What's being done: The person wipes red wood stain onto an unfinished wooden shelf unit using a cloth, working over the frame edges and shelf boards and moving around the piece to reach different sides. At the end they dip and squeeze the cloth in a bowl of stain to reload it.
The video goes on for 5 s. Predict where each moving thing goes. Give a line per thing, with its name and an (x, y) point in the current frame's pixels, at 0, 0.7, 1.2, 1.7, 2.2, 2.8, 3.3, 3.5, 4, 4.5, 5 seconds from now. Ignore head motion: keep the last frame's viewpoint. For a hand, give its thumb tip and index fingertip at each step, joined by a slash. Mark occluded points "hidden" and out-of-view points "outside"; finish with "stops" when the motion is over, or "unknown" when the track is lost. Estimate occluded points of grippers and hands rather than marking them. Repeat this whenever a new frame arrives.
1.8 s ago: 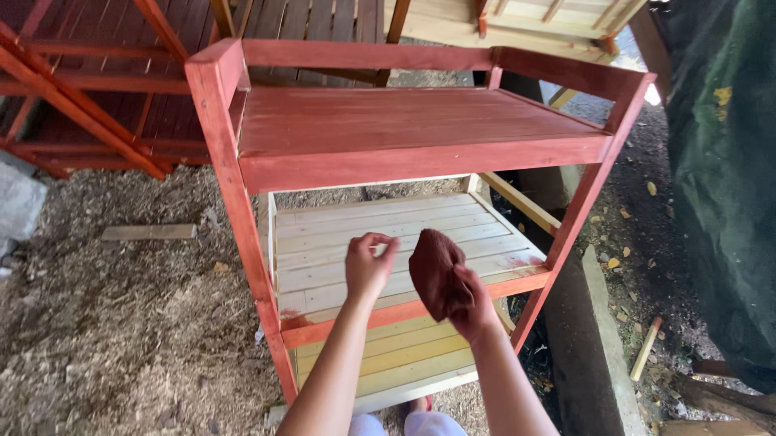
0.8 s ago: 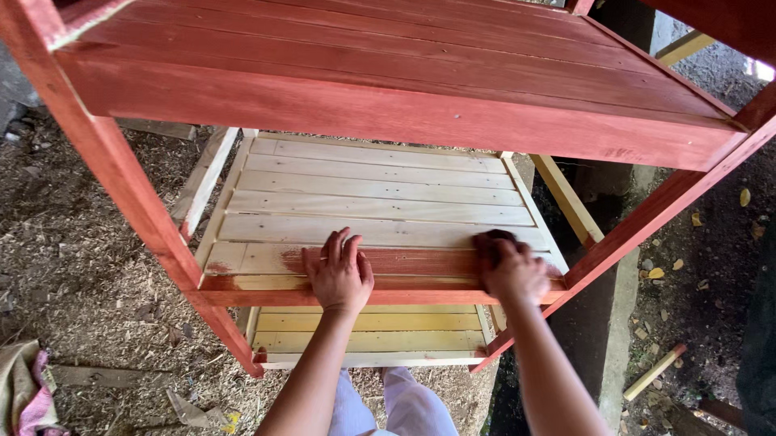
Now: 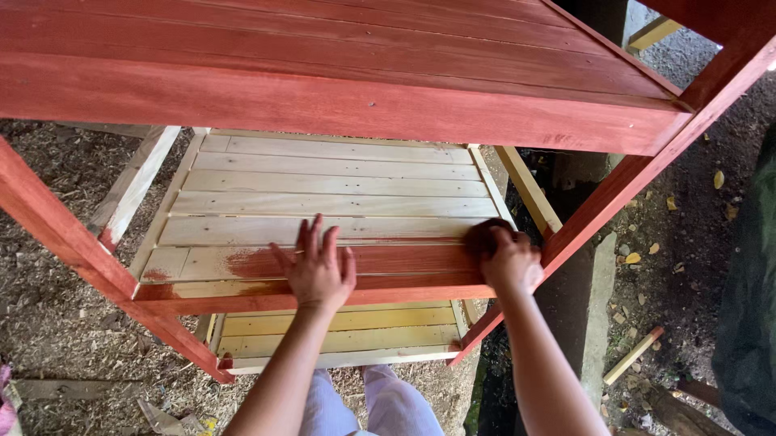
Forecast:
dark red stain-soaked cloth: (486, 240) (486, 235) (479, 228) (480, 232) (409, 241) (274, 249) (207, 245) (193, 251) (196, 252) (317, 256) (226, 271)
left hand: (342, 249)/(332, 229) (348, 259)/(340, 238) (346, 260)/(336, 239) (347, 260)/(338, 242) (348, 245)/(342, 222) (191, 285)/(182, 259) (143, 305)/(119, 280) (149, 306)/(122, 279) (127, 311)/(96, 287) (144, 293)/(113, 267) (173, 292)/(155, 264)
right hand: (479, 256)/(488, 231) (496, 249)/(490, 225) (490, 240)/(483, 215) (486, 246)/(485, 220) (415, 253)/(413, 234) (292, 267)/(268, 247) (213, 265)/(203, 220) (190, 265)/(182, 236) (199, 266)/(187, 243) (326, 265)/(304, 253) (248, 283)/(212, 274)

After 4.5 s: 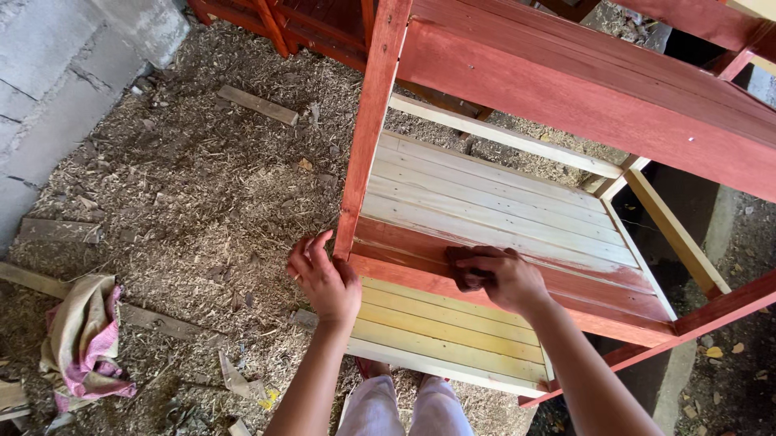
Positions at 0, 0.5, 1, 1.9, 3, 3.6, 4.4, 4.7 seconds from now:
dark red stain-soaked cloth: (470, 268) (397, 260) (595, 311) (597, 287) (528, 266) (351, 232) (381, 239) (434, 223)
left hand: (334, 260)/(327, 232) (357, 266)/(359, 238) (432, 275)/(442, 263) (408, 246)/(413, 234) (336, 268)/(342, 245) (330, 269)/(331, 249) (354, 243)/(361, 219) (363, 235)/(371, 210)
right hand: (478, 278)/(457, 262) (412, 276)/(387, 259) (578, 318)/(586, 304) (587, 295)/(596, 275) (528, 283)/(521, 258) (349, 250)/(348, 232) (393, 253)/(379, 232) (436, 220)/(415, 208)

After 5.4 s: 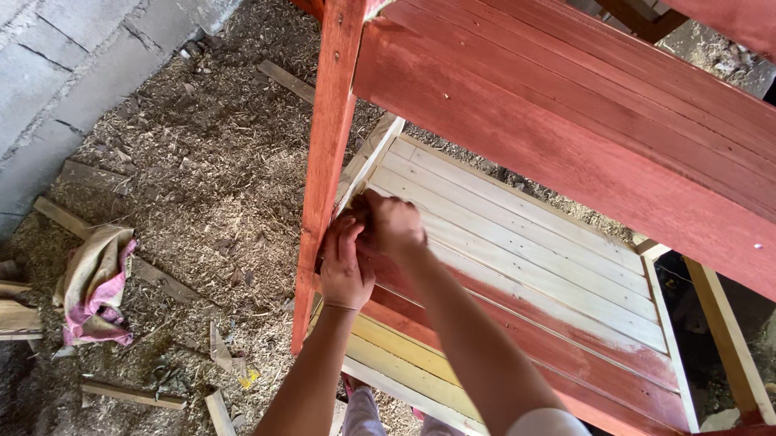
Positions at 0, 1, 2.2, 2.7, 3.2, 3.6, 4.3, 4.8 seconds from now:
dark red stain-soaked cloth: (361, 218) (401, 248) (570, 333) (485, 288) (607, 356) (479, 297) (509, 316) (607, 357)
left hand: (356, 253)/(358, 224) (352, 251)/(355, 220) (401, 266)/(412, 245) (442, 291)/(451, 264) (433, 290)/(441, 263) stops
right hand: (364, 228)/(367, 201) (410, 259)/(405, 238) (564, 362)/(578, 325) (475, 299)/(469, 283) (591, 371)/(595, 343) (477, 311)/(477, 290) (500, 333)/(502, 305) (592, 360)/(592, 347)

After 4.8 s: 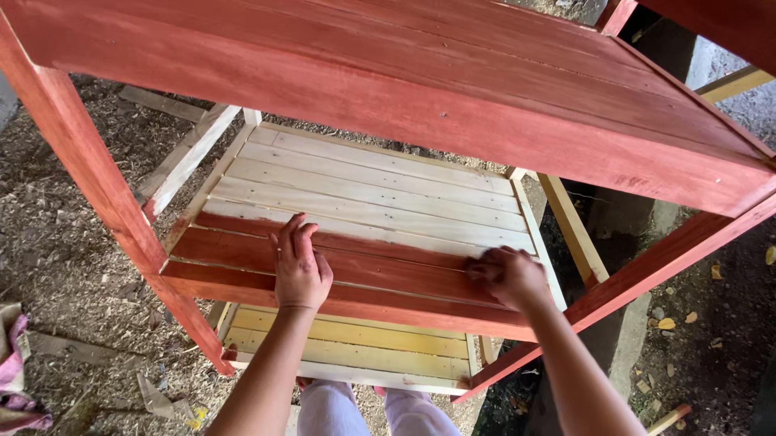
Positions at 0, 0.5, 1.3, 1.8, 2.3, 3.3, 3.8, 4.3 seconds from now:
dark red stain-soaked cloth: (490, 269) (443, 261) (462, 266) (491, 269) (488, 257) (521, 260) (315, 211) (522, 259)
left hand: (314, 254)/(313, 228) (312, 258)/(311, 232) (382, 264)/(388, 244) (393, 276)/(401, 254) (316, 247)/(314, 229) (243, 240)/(240, 218) (249, 251)/(245, 219) (241, 249)/(238, 221)
right hand: (478, 275)/(477, 264) (456, 286)/(442, 250) (467, 284)/(471, 244) (505, 286)/(510, 258) (496, 252)/(491, 251) (506, 269)/(535, 242) (299, 216)/(324, 194) (507, 249)/(528, 248)

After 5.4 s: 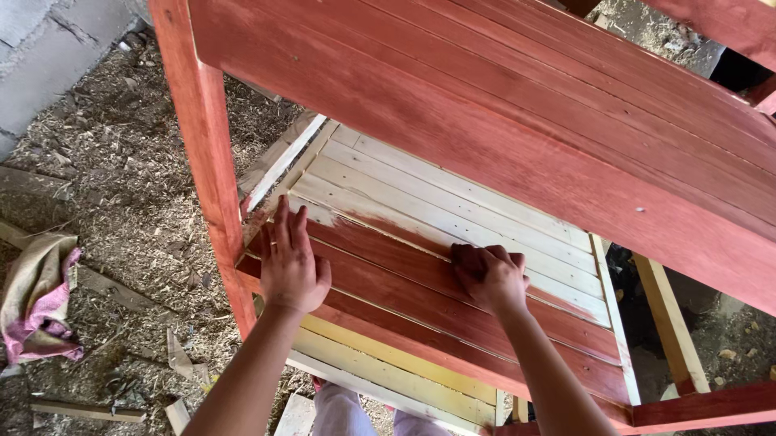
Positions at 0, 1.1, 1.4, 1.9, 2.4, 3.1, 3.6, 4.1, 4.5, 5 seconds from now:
dark red stain-soaked cloth: (473, 265) (311, 192) (374, 244) (310, 193) (459, 249) (439, 233) (322, 168) (322, 186) (398, 222) (467, 253)
left hand: (317, 256)/(296, 206) (319, 265)/(307, 234) (319, 267)/(306, 242) (318, 262)/(311, 237) (337, 260)/(318, 206) (327, 255)/(305, 211) (328, 259)/(307, 209) (328, 255)/(304, 212) (315, 256)/(295, 212) (318, 257)/(309, 223)
right hand: (455, 273)/(472, 253) (282, 207)/(286, 197) (378, 270)/(356, 250) (278, 224)/(295, 200) (448, 264)/(460, 240) (430, 246)/(435, 217) (287, 185)/(302, 169) (295, 204)/(301, 179) (388, 235)/(390, 215) (457, 265)/(464, 239)

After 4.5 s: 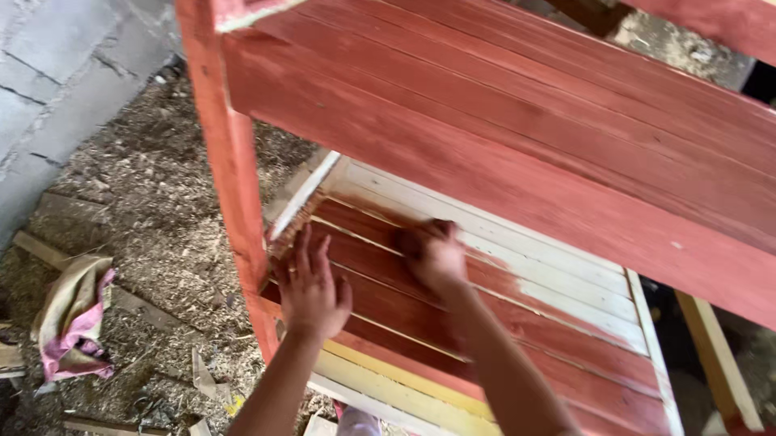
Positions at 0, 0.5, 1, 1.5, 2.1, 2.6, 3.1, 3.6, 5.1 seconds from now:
dark red stain-soaked cloth: (420, 242) (490, 273) (579, 324) (467, 267) (536, 297) (628, 329) (628, 329) (599, 335) (358, 254)
left hand: (337, 279)/(318, 236) (340, 281)/(332, 247) (479, 336)/(478, 306) (480, 345)/(472, 321) (478, 343)/(480, 315) (478, 347)/(481, 309) (479, 346)/(481, 310) (479, 345)/(483, 307) (309, 325)/(309, 292)
right hand: (409, 255)/(411, 235) (481, 286)/(486, 259) (559, 326)/(571, 306) (451, 280)/(457, 256) (530, 316)/(536, 285) (611, 334)/(625, 315) (612, 334)/(624, 320) (577, 335)/(595, 314) (335, 275)/(343, 242)

